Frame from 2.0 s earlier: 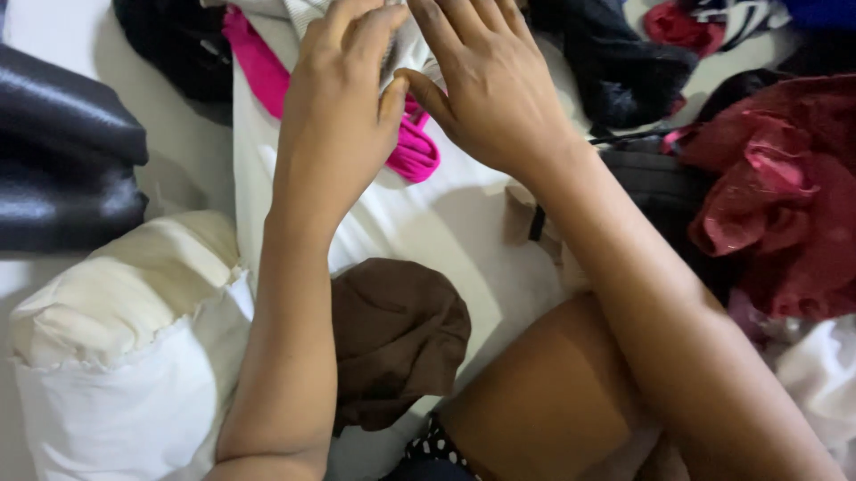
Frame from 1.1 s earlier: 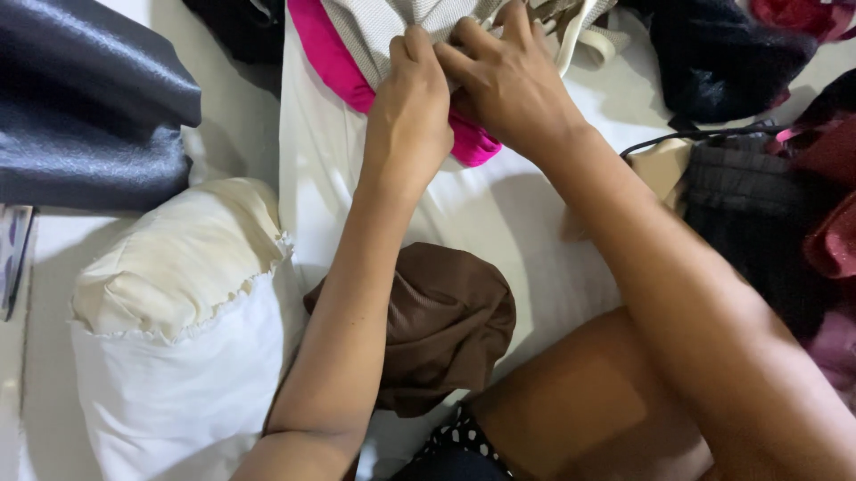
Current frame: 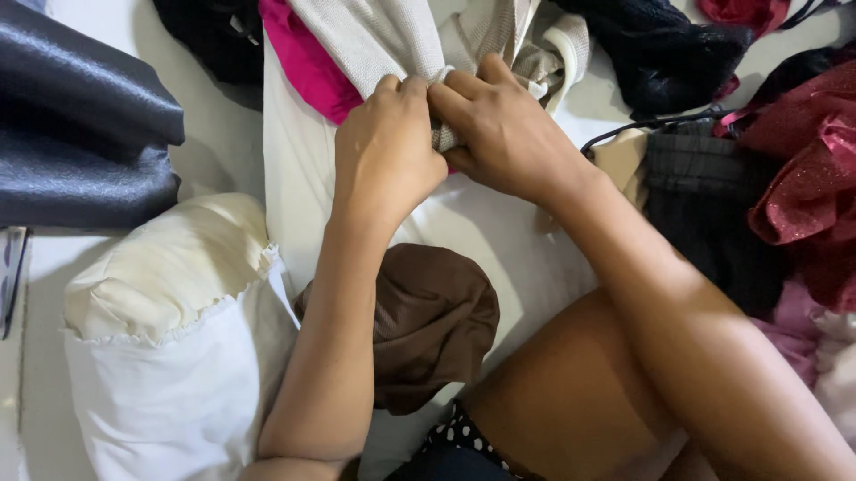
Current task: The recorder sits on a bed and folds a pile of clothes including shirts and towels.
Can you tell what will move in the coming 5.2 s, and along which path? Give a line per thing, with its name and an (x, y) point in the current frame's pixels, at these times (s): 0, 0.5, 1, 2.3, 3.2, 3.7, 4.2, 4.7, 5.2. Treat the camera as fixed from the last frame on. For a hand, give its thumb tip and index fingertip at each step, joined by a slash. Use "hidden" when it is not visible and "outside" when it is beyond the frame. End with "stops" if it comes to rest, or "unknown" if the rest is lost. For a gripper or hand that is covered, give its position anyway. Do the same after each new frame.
beige and white knit garment: (431, 53) (437, 68) (460, 75) (714, 170) (639, 192) (677, 254) (737, 341) (797, 422) outside
left hand: (425, 141)/(417, 105) (446, 178)/(435, 122) (492, 193)/(480, 123) (702, 282)/(809, 196) (650, 277)/(683, 220) (727, 330)/(733, 282) (765, 439)/(785, 387) outside outside
right hand: (446, 148)/(432, 101) (472, 178)/(466, 141) (514, 189)/(524, 150) (821, 245)/outside (747, 317)/(768, 270) (818, 375)/outside (846, 458)/outside outside outside

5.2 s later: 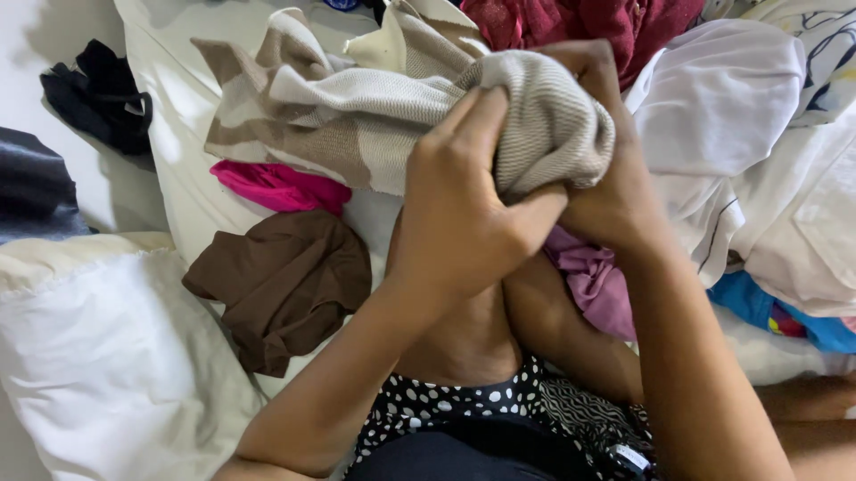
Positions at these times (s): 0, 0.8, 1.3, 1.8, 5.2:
beige and white knit garment: (415, 107) (534, 90) (585, 97) (604, 160) (734, 245)
left hand: (555, 181)/(522, 109) (526, 203)/(438, 21) (573, 154)/(533, 44) (587, 172)/(620, 115) (740, 142)/(757, 134)
right hand: (505, 156)/(541, 72) (657, 95)/(684, 64) (800, 95)/(768, 62) (717, 185)/(771, 122) unknown

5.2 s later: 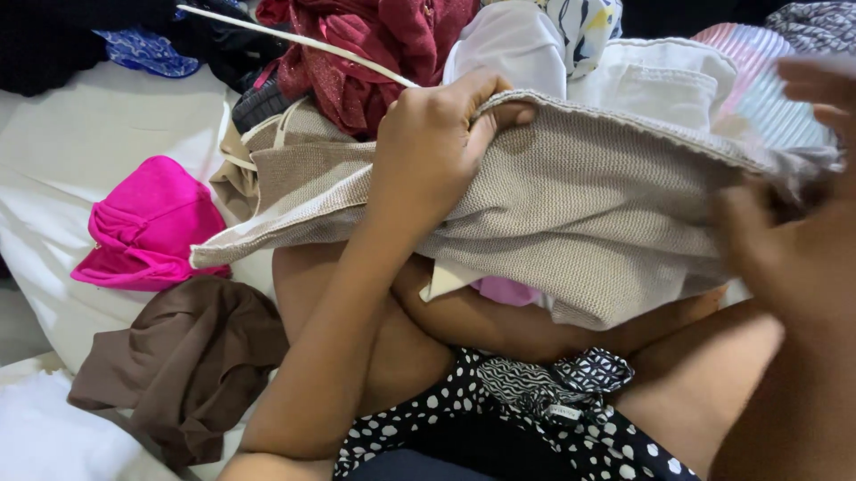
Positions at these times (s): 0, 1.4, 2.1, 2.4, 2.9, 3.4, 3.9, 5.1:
beige and white knit garment: (535, 200) (518, 202) (526, 229) (537, 229) (549, 218) (572, 228) (574, 220) (559, 223)
left hand: (507, 113)/(517, 103) (413, 128)/(360, 84) (544, 187)/(548, 75) (577, 208)/(571, 74) (512, 172)/(467, 113) (537, 170)/(515, 158) (526, 147)/(529, 140) (527, 133)/(515, 130)

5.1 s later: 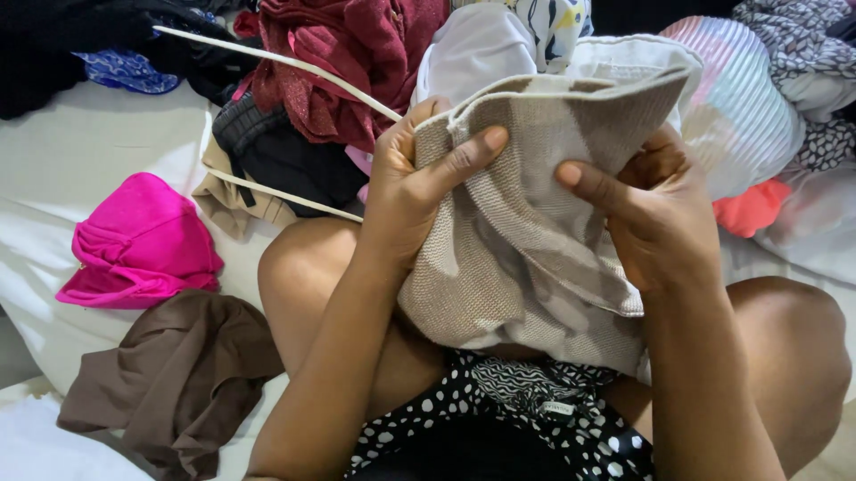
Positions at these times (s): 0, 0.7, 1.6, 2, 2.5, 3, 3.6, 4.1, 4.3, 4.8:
beige and white knit garment: (535, 227) (553, 206) (528, 209) (520, 209) (519, 208) (537, 194) (531, 208) (539, 211) (540, 192) (543, 181)
left hand: (496, 141)/(485, 137) (448, 172)/(437, 165) (505, 134)/(477, 138) (475, 145)/(470, 108) (475, 151)/(462, 127) (453, 136)/(408, 111) (483, 151)/(506, 104) (540, 160)/(493, 89) (541, 160)/(486, 78) (537, 105)/(522, 67)
right hand: (569, 178)/(588, 117) (620, 137)/(676, 104) (499, 188)/(521, 149) (567, 149)/(587, 116) (552, 160)/(550, 136) (576, 132)/(619, 119) (557, 142)/(611, 136) (540, 140)/(573, 112) (564, 119)/(571, 84) (552, 79)/(561, 8)

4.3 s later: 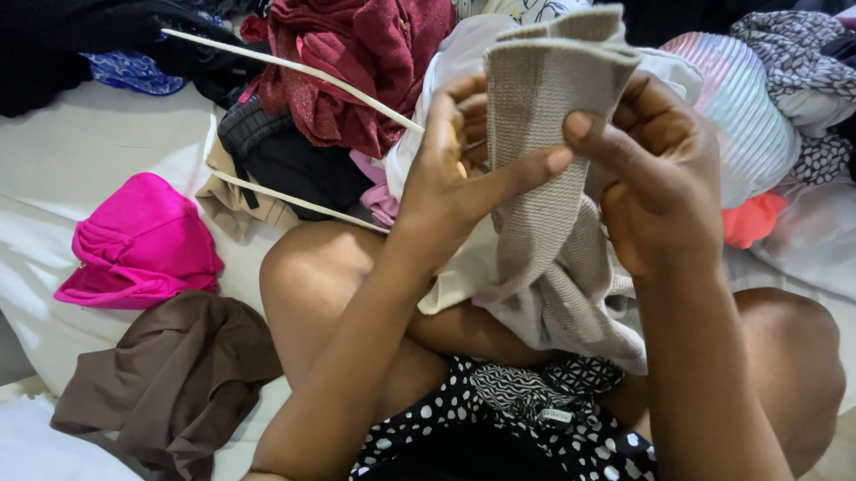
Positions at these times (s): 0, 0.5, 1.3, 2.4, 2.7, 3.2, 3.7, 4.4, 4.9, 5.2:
beige and white knit garment: (548, 194) (551, 184) (561, 196) (582, 185) (588, 187) (582, 187) (583, 189) (574, 203) (596, 183) (601, 180)
left hand: (552, 162)/(498, 81) (547, 109)/(532, 71) (513, 49)/(544, 53) (571, 123)/(563, 22) (563, 127)/(556, 14) (582, 156)/(538, 18) (575, 193)/(562, 91) (570, 163)/(557, 99) (600, 196)/(580, 58) (591, 194)/(568, 66)
right hand: (575, 123)/(582, 89) (563, 83)/(574, 14) (558, 75)/(596, 93) (599, 86)/(596, 24) (592, 106)/(603, 21) (578, 130)/(595, 37) (589, 149)/(629, 66) (593, 154)/(622, 131) (633, 173)/(633, 69) (615, 163)/(606, 89)

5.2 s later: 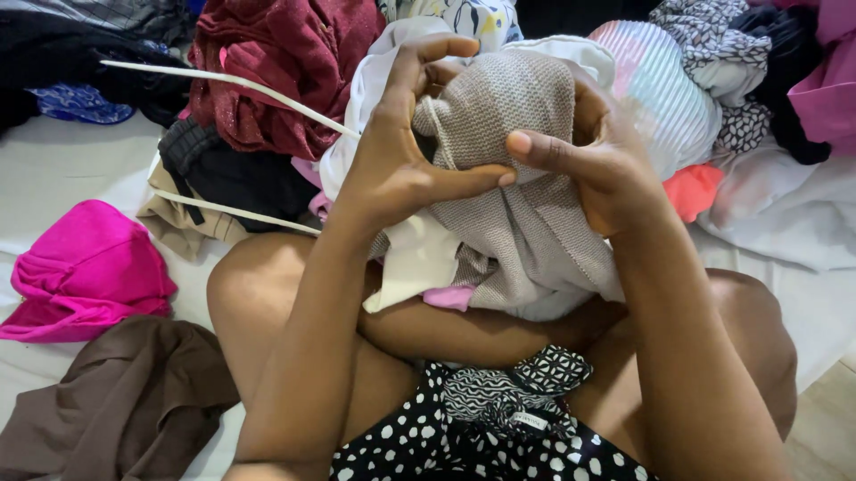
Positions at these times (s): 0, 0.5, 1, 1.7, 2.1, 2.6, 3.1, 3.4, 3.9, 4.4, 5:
beige and white knit garment: (515, 167) (511, 145) (508, 154) (491, 152) (495, 166) (505, 159) (515, 138) (516, 145) (522, 146) (513, 146) (517, 139)
left hand: (506, 181)/(465, 54) (439, 138)/(468, 78) (429, 121)/(461, 110) (473, 180)/(461, 70) (491, 215)/(469, 92) (486, 217)/(454, 68) (459, 203)/(473, 141) (426, 181)/(452, 155) (449, 131)/(486, 129) (462, 143)/(486, 118) (474, 179)/(438, 64)
right hand: (521, 147)/(513, 76) (541, 139)/(554, 38) (501, 170)/(565, 50) (532, 196)/(539, 35) (545, 162)/(517, 76) (534, 160)/(540, 68) (564, 153)/(602, 29) (551, 176)/(608, 29) (519, 176)/(609, 64) (514, 152)/(596, 104) (653, 164)/(600, 27)

